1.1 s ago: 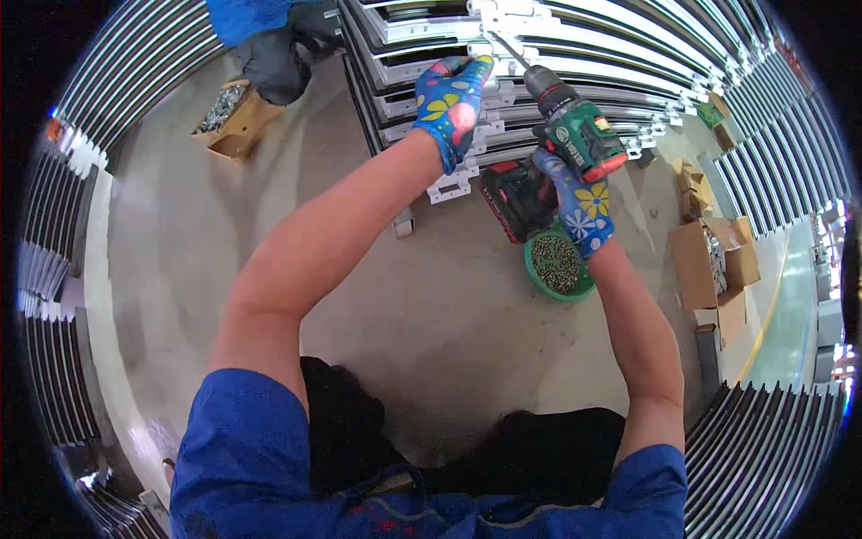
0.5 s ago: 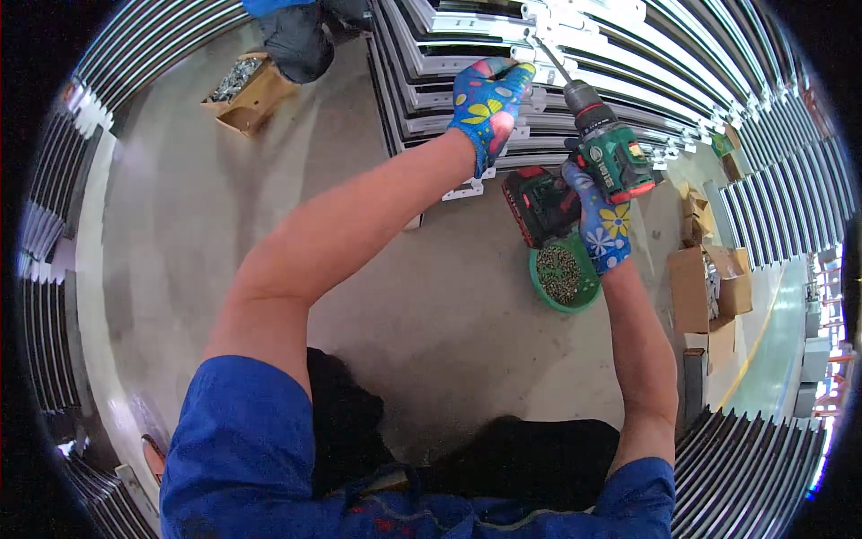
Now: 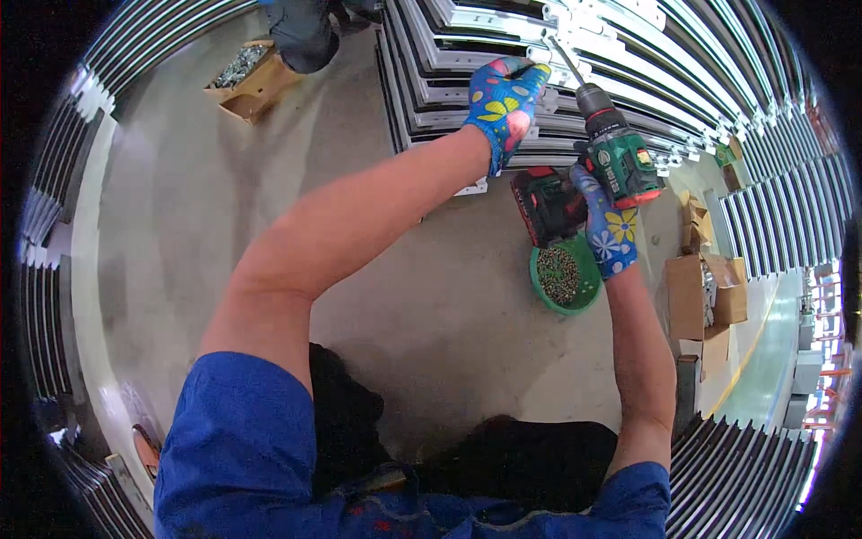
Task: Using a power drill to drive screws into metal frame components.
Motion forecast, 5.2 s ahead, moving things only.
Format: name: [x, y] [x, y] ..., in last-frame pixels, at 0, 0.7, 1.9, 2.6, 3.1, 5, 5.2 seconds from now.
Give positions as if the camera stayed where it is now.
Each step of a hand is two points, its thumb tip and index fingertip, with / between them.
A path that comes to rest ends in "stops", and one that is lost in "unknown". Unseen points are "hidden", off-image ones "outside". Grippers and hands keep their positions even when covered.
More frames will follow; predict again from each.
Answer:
green and red cordless drill: [620, 163] [636, 145] [606, 155] [597, 155] [600, 149] [747, 207] [778, 163]
left hand: [546, 71]/[541, 68] [541, 78]/[532, 72] [528, 73]/[521, 67] [526, 75]/[517, 75] [523, 74]/[516, 73] [577, 95]/[586, 105] [560, 102]/[567, 89]
right hand: [578, 170]/[581, 161] [597, 160]/[597, 144] [566, 172]/[574, 153] [557, 171]/[569, 149] [563, 166]/[572, 144] [714, 238]/[733, 190] [744, 208]/[766, 166]

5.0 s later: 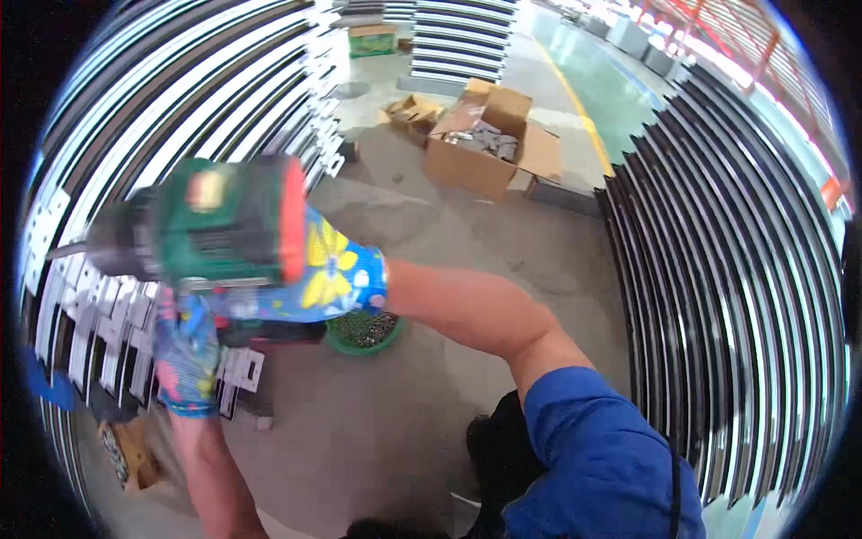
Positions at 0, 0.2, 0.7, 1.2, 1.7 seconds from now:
green and red cordless drill: [215, 226] [138, 199] [240, 332] [248, 332] [296, 311]
left hand: [163, 294]/[174, 284] [179, 287]/[173, 270] [95, 314]/[105, 288] [89, 331]/[103, 320] [156, 318]/[167, 298]
right hand: [229, 318]/[183, 269] [182, 286]/[139, 233] [246, 394]/[236, 362] [257, 394]/[235, 358] [279, 361]/[266, 335]

